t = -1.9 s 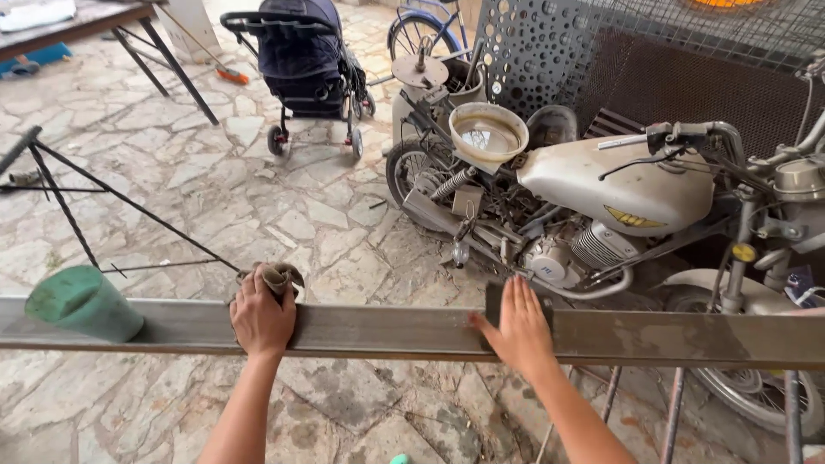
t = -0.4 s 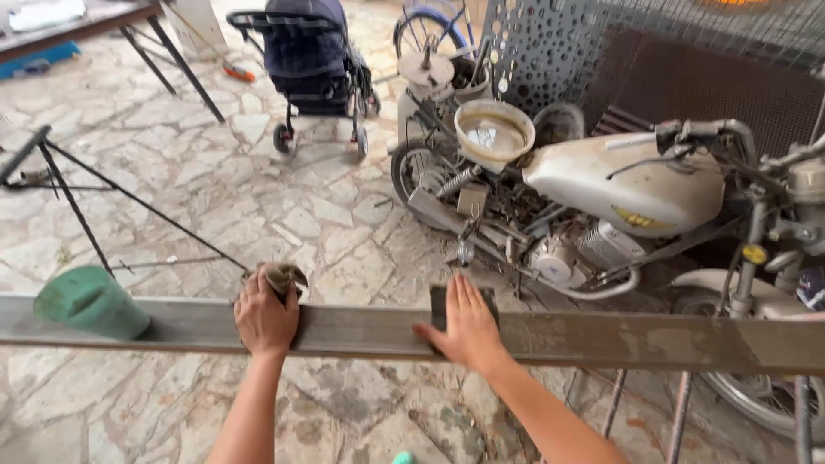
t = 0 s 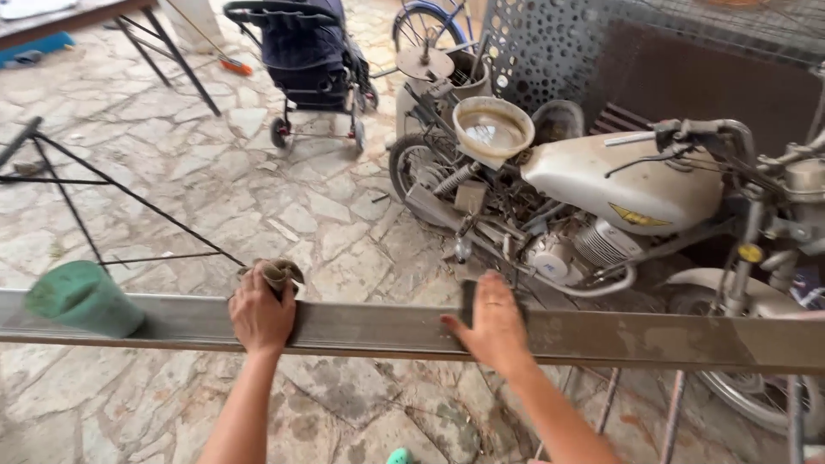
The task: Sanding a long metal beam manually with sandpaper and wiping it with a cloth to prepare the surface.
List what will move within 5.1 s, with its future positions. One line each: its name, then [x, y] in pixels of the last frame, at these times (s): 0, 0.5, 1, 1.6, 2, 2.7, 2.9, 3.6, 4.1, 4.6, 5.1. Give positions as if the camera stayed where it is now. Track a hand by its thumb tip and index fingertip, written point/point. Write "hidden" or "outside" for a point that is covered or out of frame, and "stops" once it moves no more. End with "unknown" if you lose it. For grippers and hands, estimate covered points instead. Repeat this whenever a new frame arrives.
dark sandpaper sheet: [491, 307] [487, 349] [541, 327] [502, 335] [504, 350] [505, 332] [553, 313] [579, 337] [566, 327] [506, 350] [546, 333]
right hand: [436, 323]/[482, 280] [445, 368]/[485, 306] [484, 338]/[528, 292] [459, 356]/[494, 296] [467, 359]/[500, 302] [458, 351]/[497, 298] [496, 317]/[533, 282] [521, 348]/[558, 299] [499, 333]/[548, 293] [465, 367]/[502, 306] [489, 353]/[527, 294]

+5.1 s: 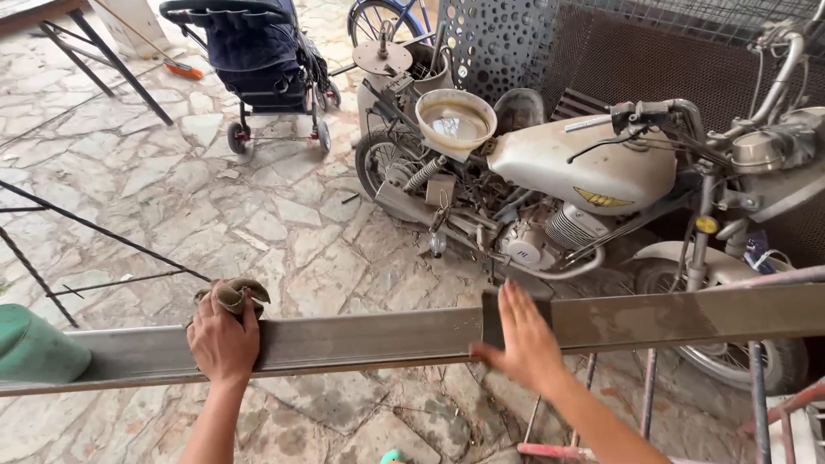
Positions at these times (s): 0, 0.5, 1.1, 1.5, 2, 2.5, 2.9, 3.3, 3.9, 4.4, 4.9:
dark sandpaper sheet: [516, 322] [514, 322] [495, 307] [477, 304] [426, 354] [465, 325] [489, 311] [482, 309] [512, 324] [506, 311] [449, 338]
right hand: [462, 348]/[495, 285] [482, 345]/[497, 277] [434, 324]/[479, 273] [420, 315]/[464, 270] [379, 386]/[413, 312] [400, 346]/[445, 291] [431, 324]/[474, 274] [440, 333]/[471, 272] [454, 339]/[492, 284] [452, 326]/[479, 279] [406, 366]/[440, 300]

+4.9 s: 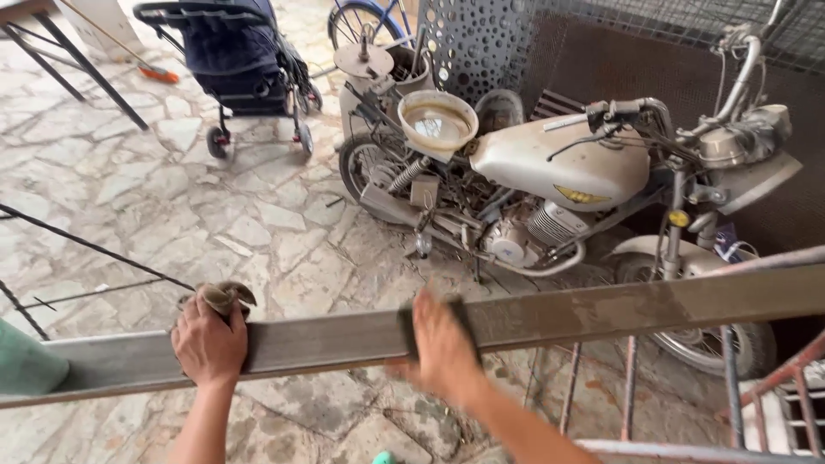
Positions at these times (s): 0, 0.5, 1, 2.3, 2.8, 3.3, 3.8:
dark sandpaper sheet: [437, 330] [457, 331] [458, 306] [479, 345] [534, 314] [541, 303] [536, 320]
right hand: [395, 358]/[427, 294] [418, 366]/[444, 297] [404, 333]/[437, 276] [430, 366]/[473, 301] [472, 327]/[519, 283] [477, 314]/[523, 271] [482, 333]/[525, 280]

